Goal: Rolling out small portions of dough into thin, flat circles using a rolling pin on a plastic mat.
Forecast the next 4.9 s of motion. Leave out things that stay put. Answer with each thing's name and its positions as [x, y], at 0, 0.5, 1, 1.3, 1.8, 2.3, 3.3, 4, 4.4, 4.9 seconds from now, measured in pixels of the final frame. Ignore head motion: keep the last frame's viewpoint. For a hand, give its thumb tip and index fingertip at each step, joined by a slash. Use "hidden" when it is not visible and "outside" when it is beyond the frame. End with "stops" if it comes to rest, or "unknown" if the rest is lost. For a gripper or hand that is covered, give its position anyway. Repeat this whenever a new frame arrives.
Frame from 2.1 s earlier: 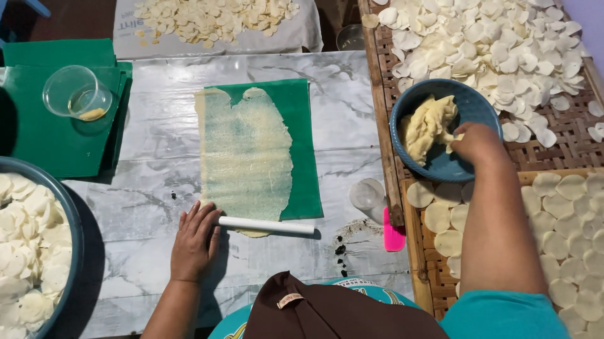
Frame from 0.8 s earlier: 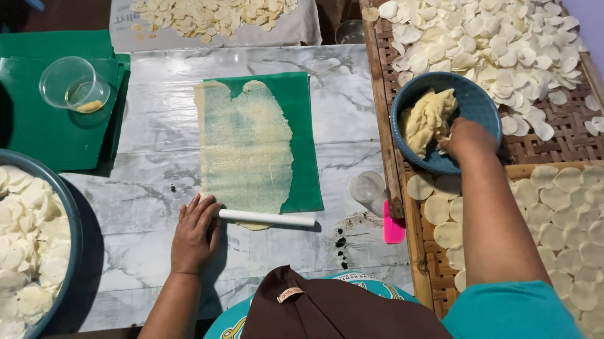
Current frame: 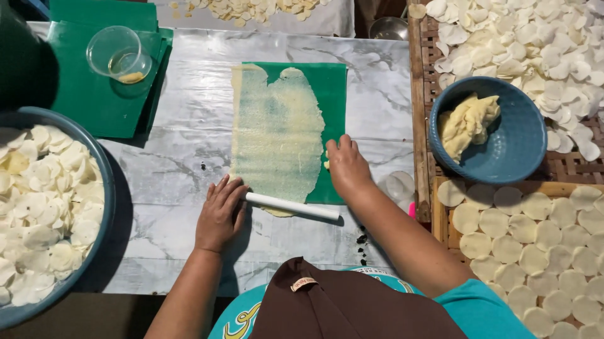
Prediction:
white rolling pin: [286, 205] [286, 205] [287, 204] [277, 201] [277, 201] [277, 201] [283, 200] [313, 158] [315, 149] [320, 164]
small clear plastic cup: [398, 186] [398, 186] [398, 186] [398, 186] [398, 186] [398, 186] [398, 186] [398, 186] [401, 153] [404, 148]
left hand: [246, 203]/[249, 185] [246, 203]/[248, 185] [240, 197]/[242, 180] [309, 189]/[310, 171] [328, 170]/[334, 159] [323, 163]/[328, 147] [254, 206]/[253, 188] [299, 160]/[297, 137] [304, 146]/[296, 121] [304, 169]/[307, 153]
right hand: [334, 158]/[334, 153] [327, 166]/[333, 160] [339, 164]/[338, 152] [335, 161]/[335, 158] [388, 191]/[391, 158] [349, 156]/[345, 146] [321, 211]/[316, 205] [336, 161]/[349, 138] [338, 133]/[350, 135] [352, 150]/[355, 141]

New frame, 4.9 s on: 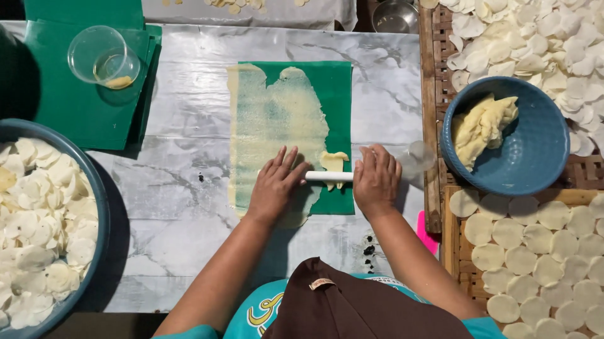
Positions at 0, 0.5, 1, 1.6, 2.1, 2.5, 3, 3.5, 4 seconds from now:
white rolling pin: [325, 176] [323, 173] [323, 163] [320, 159] [320, 161] [322, 141] [326, 186] [324, 176] [323, 193]
small clear plastic cup: [415, 159] [412, 104] stops
left hand: [308, 181]/[310, 164] [305, 172]/[301, 146] [308, 147]/[304, 125] [305, 161]/[309, 151] [310, 161]/[303, 135] [314, 144]/[304, 120] [304, 189]/[304, 179] [307, 156]/[296, 133] [302, 191]/[295, 163]
right hand: [358, 161]/[362, 150] [346, 167]/[360, 139] [341, 145]/[355, 119] [346, 164]/[353, 141] [343, 171]/[359, 144] [340, 128]/[355, 118] [356, 198]/[353, 180] [341, 157]/[350, 130] [341, 196]/[354, 167]

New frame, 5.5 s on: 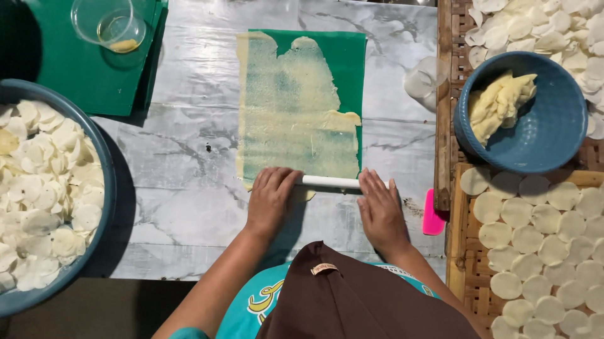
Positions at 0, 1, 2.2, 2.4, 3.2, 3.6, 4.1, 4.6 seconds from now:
white rolling pin: [323, 181] [294, 152] [327, 155] [326, 161] [328, 146] [324, 156] [325, 165] [324, 189]
left hand: [292, 185]/[301, 170] [252, 170]/[251, 158] [302, 137]/[291, 111] [301, 147]/[297, 122] [300, 133]/[294, 121] [301, 129]/[289, 104] [304, 132]/[285, 104] [301, 184]/[287, 157]
right hand: [358, 200]/[358, 176] [343, 170]/[348, 163] [356, 123]/[363, 98] [349, 138]/[360, 113] [357, 138]/[359, 119] [345, 139]/[355, 111] [348, 132]/[359, 105] [345, 185]/[351, 156]

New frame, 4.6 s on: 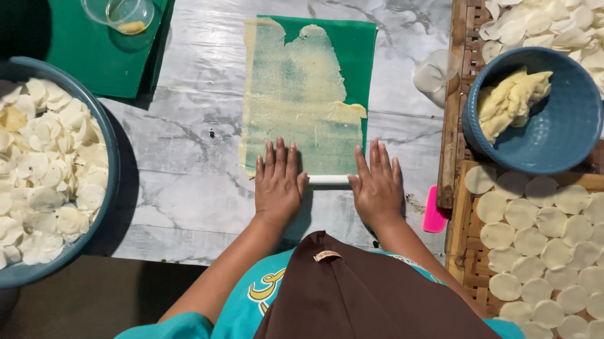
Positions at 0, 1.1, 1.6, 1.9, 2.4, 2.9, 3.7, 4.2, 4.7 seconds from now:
white rolling pin: [327, 180] [336, 109] [336, 116] [336, 129] [338, 90] [334, 97] [340, 77] [337, 84] [341, 54]
left hand: [305, 173]/[292, 145] [316, 89]/[307, 67] [315, 104]/[305, 78] [313, 142]/[302, 110] [323, 56]/[312, 30] [314, 86]/[301, 53] [313, 58]/[299, 31] [318, 75]/[306, 48] [321, 6]/outside
right hand: [349, 176]/[357, 147] [357, 98]/[374, 71] [356, 118]/[375, 89] [352, 149]/[370, 120] [352, 63]/[368, 34] [344, 109]/[363, 77] [373, 92]/[368, 76] [351, 86]/[376, 61] [361, 6]/outside

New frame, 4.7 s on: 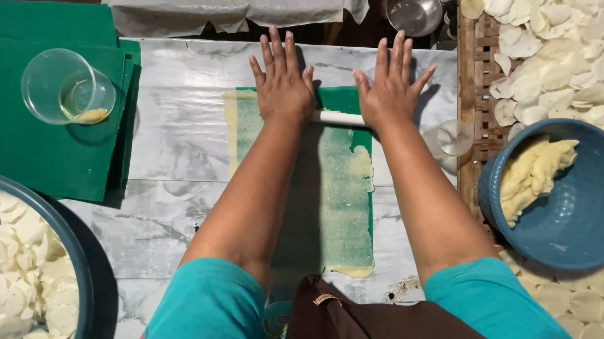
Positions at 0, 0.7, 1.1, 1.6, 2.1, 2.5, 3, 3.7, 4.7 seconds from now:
white rolling pin: [336, 118] [332, 92] [341, 155] [322, 217] [322, 217] [308, 202] [285, 197] [343, 181] [342, 201]
strip of yellow dough: hidden hidden hidden hidden outside [600, 145] [355, 155] [358, 165] [359, 162]
left hand: [309, 67]/[287, 33] [318, 95]/[310, 91] [321, 162]/[318, 155] [301, 223]/[300, 213] [302, 221]/[297, 218] [281, 215]/[283, 212] [261, 216]/[260, 210] [339, 176]/[325, 144] [338, 165]/[315, 129]
right hand: [356, 70]/[385, 37] [449, 186]/[448, 174] [523, 171]/[553, 169] [531, 170]/[550, 166] outside outside [354, 199]/[354, 172] [374, 159]/[380, 134] [378, 172]/[394, 146]

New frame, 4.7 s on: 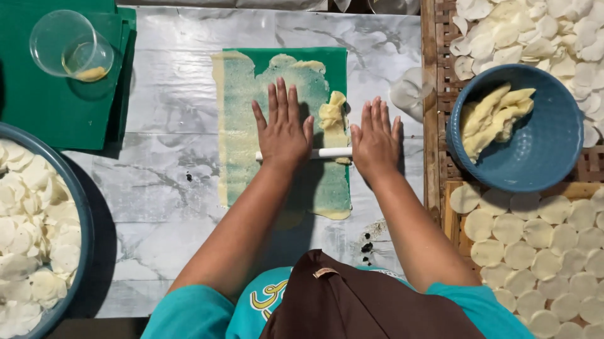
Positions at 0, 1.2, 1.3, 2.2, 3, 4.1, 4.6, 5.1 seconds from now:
white rolling pin: [320, 153] [315, 117] [316, 120] [318, 134] [314, 141] [319, 190] [319, 214] [306, 147]
strip of yellow dough: [333, 117] [334, 112] [332, 110] [333, 108] [333, 96] stops
left hand: [313, 117]/[292, 86] [294, 120]/[298, 108] [301, 125]/[293, 95] [300, 125]/[288, 99] [291, 143]/[281, 115] [292, 179]/[279, 150] [277, 217]/[282, 208] [290, 164]/[278, 134]
right hand: [351, 127]/[366, 104] [347, 120]/[355, 98] [339, 124]/[351, 100] [336, 133]/[353, 103] [338, 145]/[351, 117] [347, 181]/[351, 153] [362, 220]/[355, 207] [319, 163]/[345, 134]

